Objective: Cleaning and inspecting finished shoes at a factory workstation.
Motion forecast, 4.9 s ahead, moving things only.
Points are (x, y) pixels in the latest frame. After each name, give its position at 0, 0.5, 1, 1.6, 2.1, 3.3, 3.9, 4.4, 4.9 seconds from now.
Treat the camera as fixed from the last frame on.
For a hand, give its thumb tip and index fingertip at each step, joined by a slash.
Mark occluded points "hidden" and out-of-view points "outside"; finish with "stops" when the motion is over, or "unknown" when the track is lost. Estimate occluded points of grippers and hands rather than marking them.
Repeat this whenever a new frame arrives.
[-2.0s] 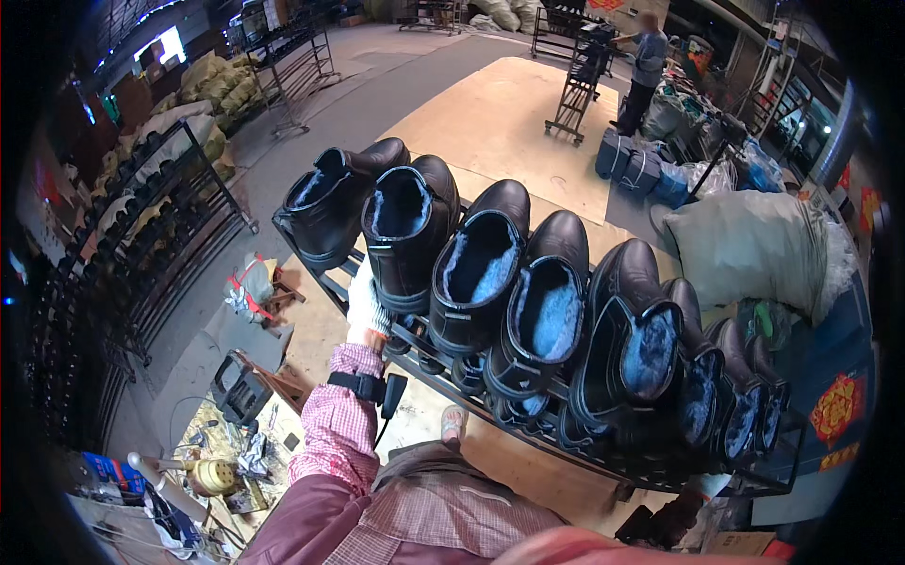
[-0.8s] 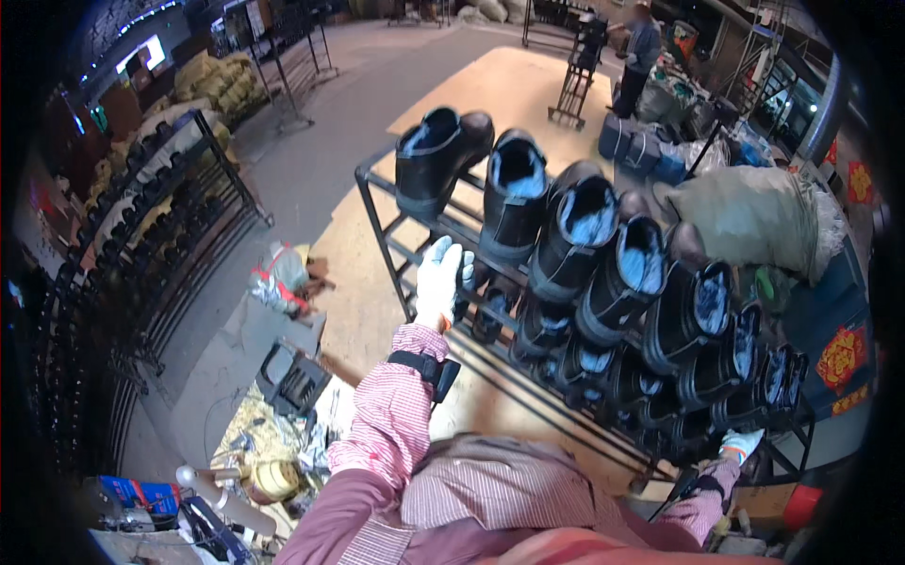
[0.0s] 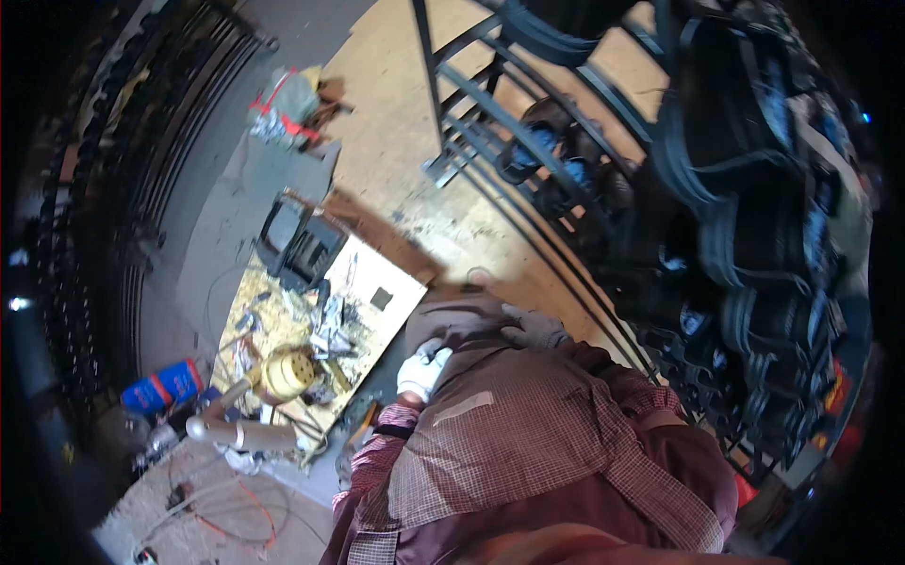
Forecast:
black fur-lined leather shoe: (532, 143) (532, 143) (532, 143) (532, 143) (532, 143) (532, 143) (544, 127) (434, 384) (337, 429)
left hand: (446, 353)/(439, 347) (439, 383)/(428, 375) (388, 409)/(387, 401) (396, 399)/(391, 390) (406, 397)/(401, 383) (415, 384)/(403, 370) (400, 391)/(387, 383) (415, 420)/(393, 388) (323, 460)/(316, 430)
right hand: (506, 334)/(506, 310) (475, 366)/(476, 338) (407, 397)/(400, 392) (506, 393)/(526, 382) (506, 386)/(520, 374) (535, 350)/(546, 337) (503, 143)/(523, 123) (468, 384)/(463, 369) (428, 412)/(411, 396)

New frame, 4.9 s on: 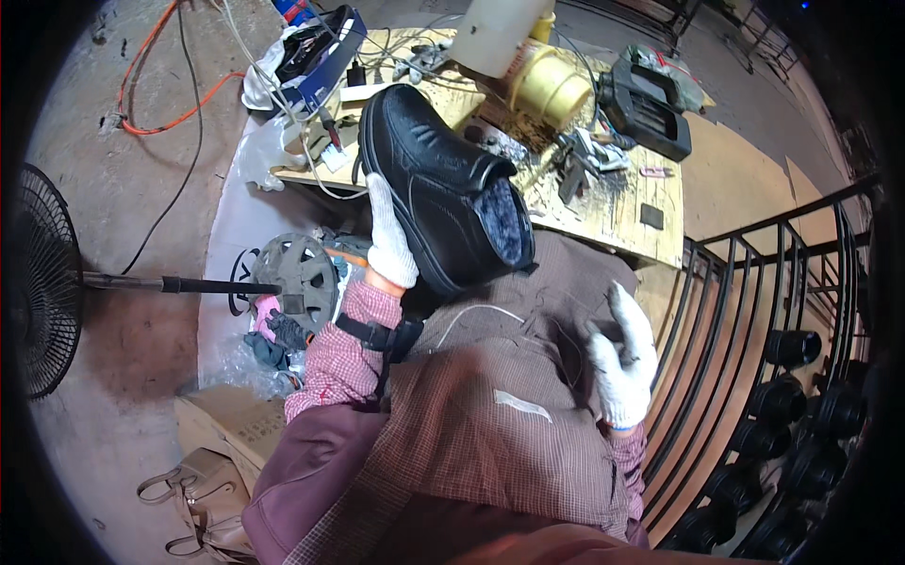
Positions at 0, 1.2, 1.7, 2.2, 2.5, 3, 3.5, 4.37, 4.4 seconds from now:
black fur-lined leather shoe: (445, 195) (415, 92) (418, 117) (403, 154) (437, 183) (454, 225) (535, 305) (528, 284) (524, 281)
left hand: (368, 178)/(418, 162) (391, 69)/(350, 89) (392, 83)/(345, 110) (349, 137)/(361, 128) (376, 174)/(448, 151) (387, 206)/(452, 210) (463, 251)/(483, 253) (477, 242)/(507, 267) (474, 238)/(508, 266)
right hand: (592, 337)/(612, 297) (582, 332)/(593, 299) (571, 284)/(570, 237) (540, 326)/(535, 319) (570, 337)/(573, 304) (587, 318)/(605, 273) (610, 255)/(622, 197) (631, 211)/(639, 197) (621, 208)/(636, 194)

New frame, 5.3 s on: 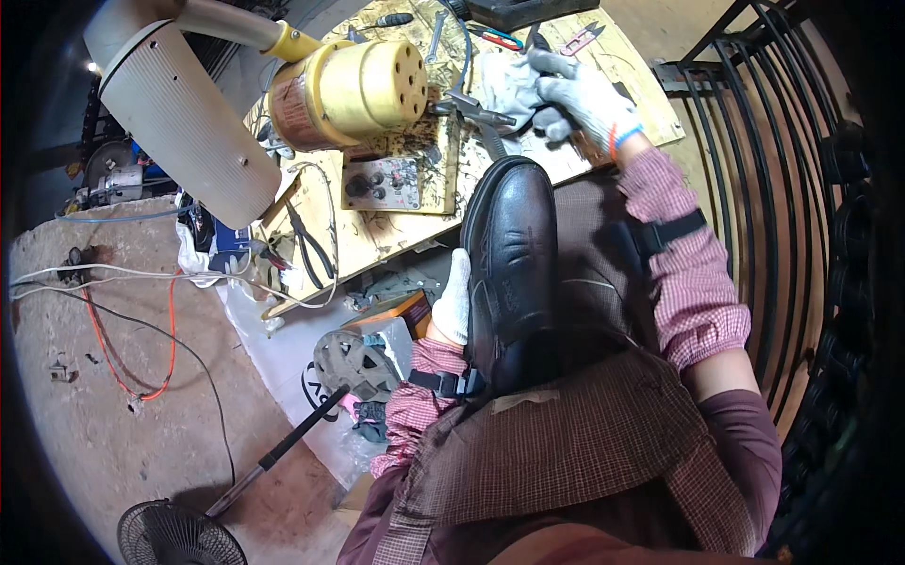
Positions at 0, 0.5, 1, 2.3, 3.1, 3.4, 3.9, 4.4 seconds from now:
black fur-lined leather shoe: (509, 271) (527, 274) (530, 273) (525, 273) (501, 287) (509, 250) (786, 113) (825, 84)
small wooden-handled brush: (539, 54) (594, 164) (577, 203) (574, 197) (562, 72) (593, 86) stops
left hand: (452, 250)/(501, 248) (470, 241)/(522, 238) (476, 242)/(520, 240) (476, 241)/(515, 237) (432, 291)/(503, 265) (427, 253)/(477, 221) (591, 230)/(584, 177) (448, 274)/(462, 210)
right hand: (541, 85)/(531, 62) (606, 194)/(599, 183) (587, 236)/(593, 230) (589, 232)/(586, 220) (563, 113)/(578, 90) (624, 328)/(616, 288) (763, 191)/(776, 170) unknown

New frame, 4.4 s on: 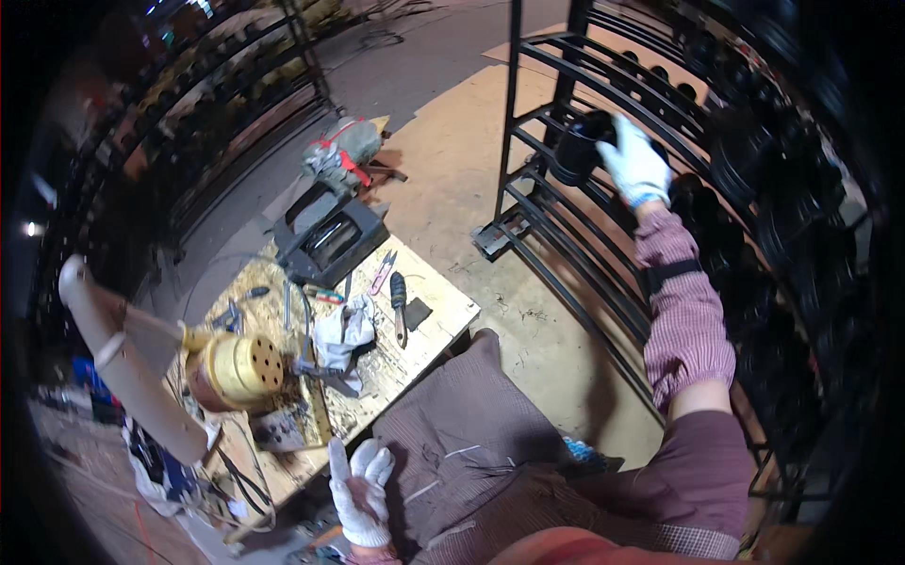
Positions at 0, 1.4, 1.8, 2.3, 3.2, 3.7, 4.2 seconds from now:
black fur-lined leather shoe: (648, 158) (257, 456) (247, 461) (274, 465) (224, 462) (236, 473) (205, 454)
left hand: (333, 479)/(337, 435) (226, 484)/(241, 438) (243, 458)/(258, 422) (244, 492)/(255, 451) (196, 465)/(209, 480) (216, 484)/(223, 491) (184, 446)/(191, 472)
right hand: (606, 155)/(624, 128) (483, 455)/(464, 422) (476, 458)/(461, 426) (482, 460)/(462, 435) (408, 464)/(370, 447) (422, 488)/(417, 487) (476, 465)/(453, 453)

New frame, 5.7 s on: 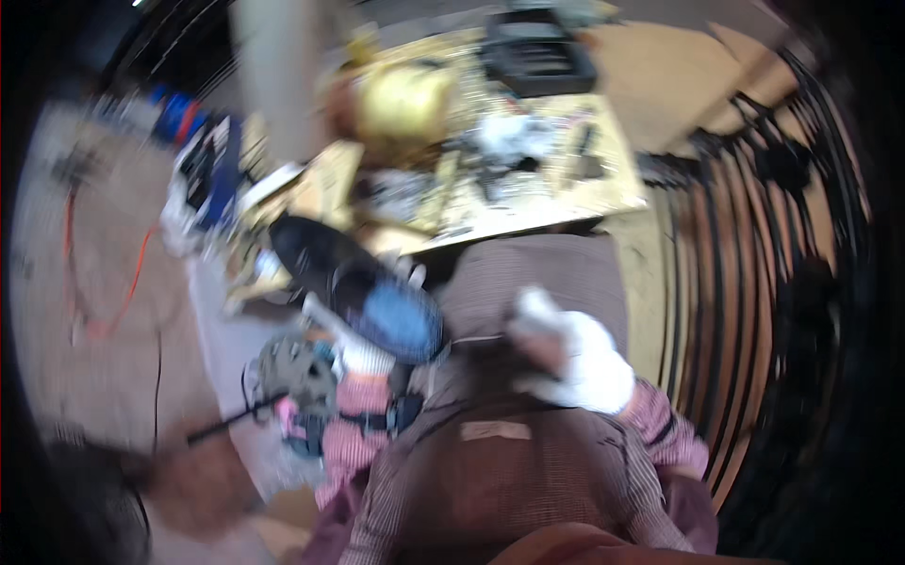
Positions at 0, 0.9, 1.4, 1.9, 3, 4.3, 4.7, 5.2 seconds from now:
black fur-lined leather shoe: (356, 288) (798, 215) stops
black fur-lined leather shoe: (810, 282) (810, 282) (728, 298) (390, 280) (286, 209) (293, 202) (295, 211) (300, 251)
left hand: (300, 305)/(376, 253) (422, 254)/(445, 226) (465, 286)/(484, 245) (324, 303)/(381, 250) (249, 213)/(260, 197) (248, 190)/(246, 219) (255, 198)/(250, 226) (260, 253)/(264, 252)
right hand: (526, 377)/(510, 322) (793, 217)/(820, 205) (750, 283)/(755, 294) (499, 387)/(478, 344) (577, 326)/(578, 294) (549, 336)/(541, 321) (511, 298)/(488, 262) (502, 340)/(491, 335)

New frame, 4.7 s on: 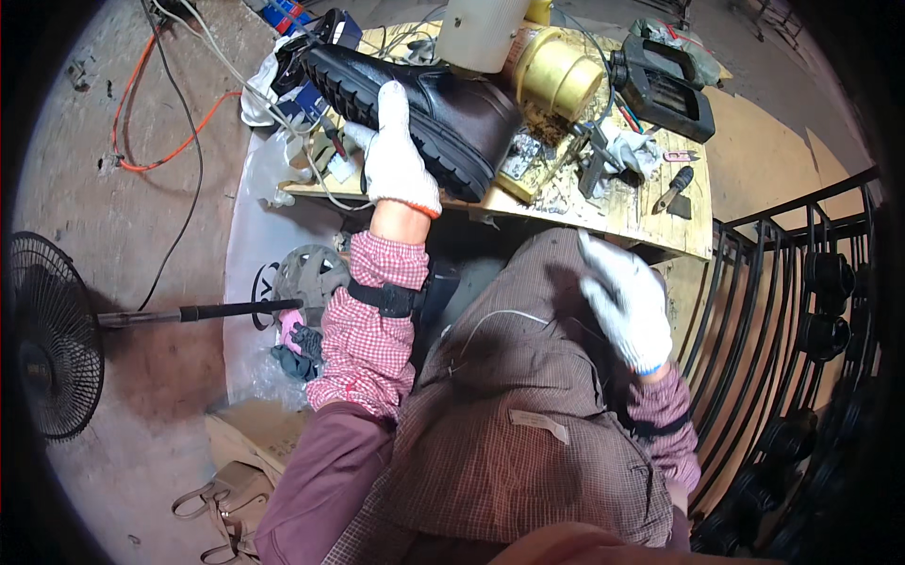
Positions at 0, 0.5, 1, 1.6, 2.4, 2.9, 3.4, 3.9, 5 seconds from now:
black fur-lined leather shoe: (417, 119) (410, 155) (442, 172) (458, 226) (815, 397) stops
black fur-lined leather shoe: (790, 435) (790, 435) (790, 435) (790, 435) (790, 435) (727, 421) (503, 226) (454, 130) (428, 142)
left hand: (385, 87)/(350, 119) (368, 140)/(355, 149) (375, 167)/(428, 142) (388, 212)/(453, 189) (533, 211)/(560, 198) (575, 272)/(586, 240) (446, 215)/(521, 205) (392, 124)/(442, 109) (371, 136)/(402, 123)
right hand: (588, 285)/(584, 242) (557, 322)/(549, 314) (612, 357)/(612, 335) (576, 362)/(582, 308) (806, 386)/(817, 393) (762, 408)/(759, 423) (547, 366)/(554, 311) (644, 347)/(659, 320) (629, 335)/(641, 307)

